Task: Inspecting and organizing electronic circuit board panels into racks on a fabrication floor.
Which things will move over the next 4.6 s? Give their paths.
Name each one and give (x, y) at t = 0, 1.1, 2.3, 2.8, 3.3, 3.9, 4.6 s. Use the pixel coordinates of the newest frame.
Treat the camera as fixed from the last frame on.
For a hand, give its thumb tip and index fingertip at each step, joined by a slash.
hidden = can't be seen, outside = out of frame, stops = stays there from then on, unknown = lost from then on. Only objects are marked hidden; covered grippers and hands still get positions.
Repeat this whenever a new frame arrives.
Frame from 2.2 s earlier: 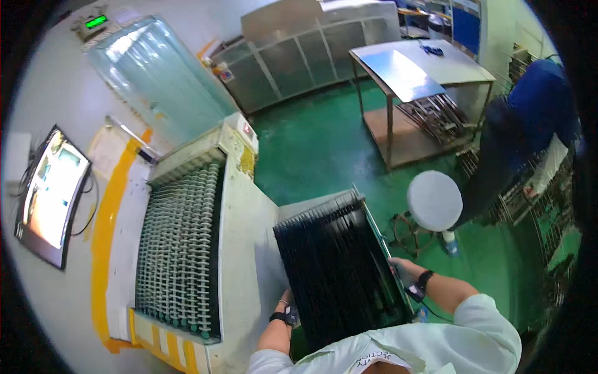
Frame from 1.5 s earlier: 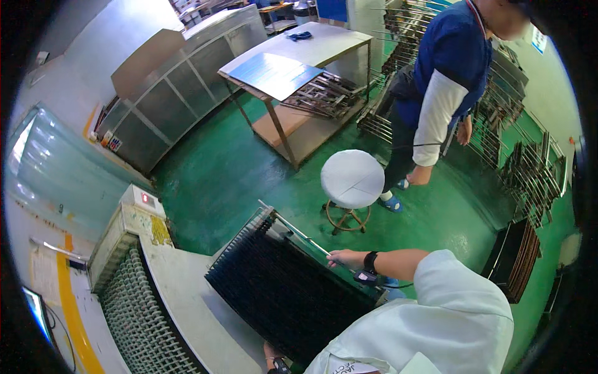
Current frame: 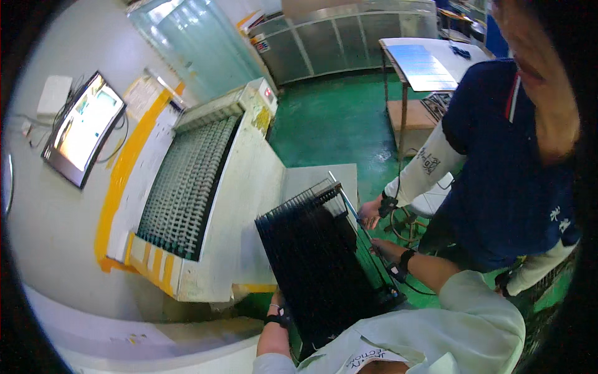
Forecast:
metal rack full of dark panels: (324, 266) (308, 223) (304, 207) (304, 207) (304, 207) hidden hidden
left hand: (286, 290)/(290, 288) (278, 315)/(294, 310) (310, 347)/(310, 346) outside outside outside unknown
right hand: (371, 240)/(369, 246) (352, 261)/(356, 258) (365, 263)/(364, 266) (388, 295)/(391, 295) (349, 344)/(348, 342) outside outside

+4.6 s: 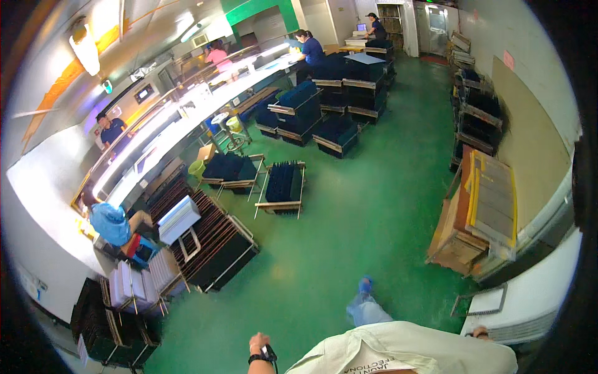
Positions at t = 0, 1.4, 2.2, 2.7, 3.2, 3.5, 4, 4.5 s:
left hand: (270, 337)/(267, 339) (293, 177)/(294, 180) (241, 144)/(243, 147) (226, 138)/(228, 139) (205, 137)/(206, 138) (201, 126)/(202, 128) (207, 92)/(208, 94) (211, 83)/(212, 85)
right hand: (464, 338)/(467, 339) (367, 136)/(368, 138) (265, 95)/(264, 97) (238, 83)/(238, 85) (221, 78)/(222, 80) stops

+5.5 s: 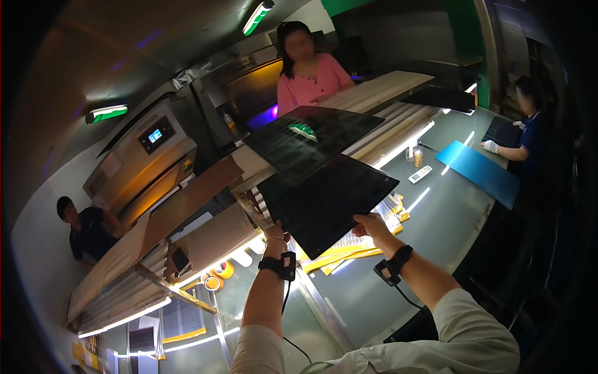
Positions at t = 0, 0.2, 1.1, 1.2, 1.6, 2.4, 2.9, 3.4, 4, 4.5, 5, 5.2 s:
blue circuit panel with black block pattern: (329, 203) (334, 205) (451, 259) (445, 260) (392, 258) (372, 269) stops
plain blue circuit panel: hidden hidden (318, 188) (318, 188) (318, 188) (317, 192) (351, 257) (276, 351) outside outside outside outside
transparent film with black circuit artwork: hidden hidden hidden hidden hidden (311, 192) (349, 257) (278, 351) outside (243, 369) (293, 283) (290, 290)
left hand: (277, 220)/(282, 225) (272, 223)/(276, 227) (280, 215)/(281, 221) (281, 216)/(282, 222) (282, 224)/(286, 229) (278, 224)/(286, 231) (316, 291)/(334, 281) outside/(282, 366) outside outside outside outside
right hand: (356, 215)/(356, 222) (371, 212)/(368, 215) (498, 312)/(496, 299) (487, 310)/(483, 300) (431, 289)/(430, 295) (327, 231)/(319, 205) (382, 297)/(368, 292) outside outside (277, 284)/(281, 286) (355, 259)/(354, 262) (353, 271)/(352, 274)

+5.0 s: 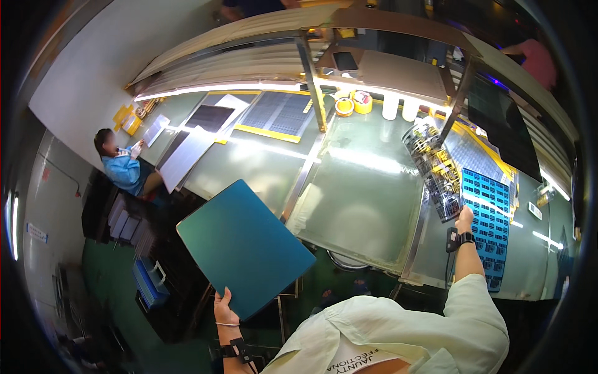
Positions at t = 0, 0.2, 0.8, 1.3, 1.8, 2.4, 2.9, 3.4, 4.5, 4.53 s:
plain blue circuit panel: (245, 248) (253, 237) (262, 222) (289, 214) (312, 166) (309, 221) (313, 222) (269, 266) (244, 364) (246, 362)
transparent film with black circuit artwork: (435, 170) (442, 175) (409, 199) (390, 222) stops
transparent film with black circuit artwork: hidden hidden hidden hidden hidden (292, 239) (296, 228) (358, 153) (359, 231) (359, 231)
left hand: (228, 289)/(227, 281) (232, 280)/(232, 271) (241, 267)/(241, 257) (275, 255)/(276, 248) (303, 226)/(302, 216) (293, 250)/(317, 248) (289, 253)/(313, 240) (263, 299)/(262, 294) outside (251, 371)/(252, 372)
right hand: (465, 203)/(462, 204) (465, 211)/(463, 211) (472, 209)/(467, 211) (453, 214)/(456, 212) (358, 191)/(361, 183) (327, 271)/(324, 264) (320, 253)/(323, 254) (428, 165)/(425, 167) (346, 257)/(345, 257) (334, 266)/(333, 266)

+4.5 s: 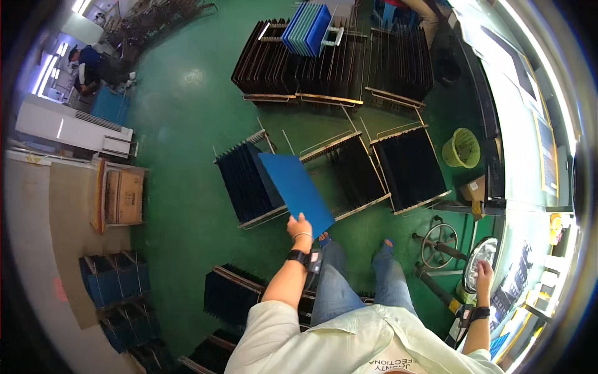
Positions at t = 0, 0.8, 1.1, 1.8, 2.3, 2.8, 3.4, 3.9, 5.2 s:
plain blue circuit panel: (296, 194) (320, 180) (322, 182) (331, 183) (331, 185) (333, 181) (328, 183) (324, 179) (309, 214)
left hand: (301, 214)/(297, 215) (330, 196)/(326, 195) (333, 200)/(329, 198) (342, 197)/(331, 196) (313, 222)/(310, 227) (343, 191)/(336, 200) (335, 188)/(331, 195) (332, 191)/(328, 200) (302, 229)/(299, 225)
right hand: (481, 266)/(479, 264) (404, 177)/(403, 178) (404, 178)/(402, 179) (396, 181)/(395, 181) (387, 170)/(386, 174) (382, 181)/(381, 184) (392, 195)/(390, 197) (400, 207)/(397, 208) (352, 243)/(345, 243)

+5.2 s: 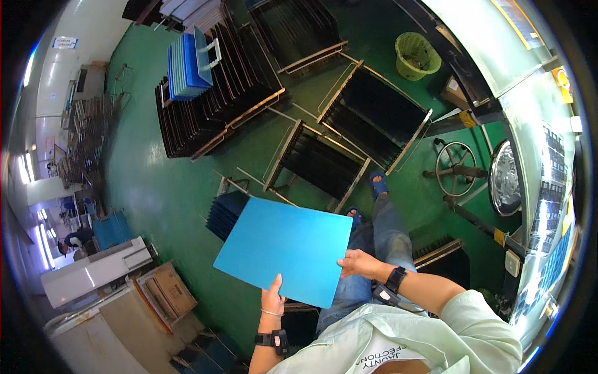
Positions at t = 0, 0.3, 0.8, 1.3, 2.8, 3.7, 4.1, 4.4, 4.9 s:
plain blue circuit panel: (285, 251) (286, 233) (303, 222) (450, 98) (516, 124) (525, 136) (525, 114) (509, 94) (392, 32)
transparent film with black circuit artwork: (549, 187) (549, 187) (549, 187) (549, 187) (519, 281) (519, 281) (517, 274) (516, 271) (538, 272)
transparent film with black circuit artwork: (549, 178) (549, 178) (549, 178) (549, 178) (523, 283) (522, 282) (520, 275) (519, 272) (542, 271)
left hand: (280, 276)/(278, 270) (290, 244)/(292, 247) (297, 246)/(296, 243) (462, 140)/(455, 127) (515, 134)/(511, 142) (526, 157)/(520, 164) (527, 141)/(525, 145) (519, 130)/(517, 137) (419, 83)/(421, 80)
right hand: (340, 258)/(334, 259) (398, 248)/(395, 248) (455, 261)/(452, 262) (521, 256)/(538, 245) (505, 325)/(503, 322) (498, 324)/(498, 323) (495, 318)/(494, 317) (498, 313)/(494, 311) (538, 264)/(542, 261)

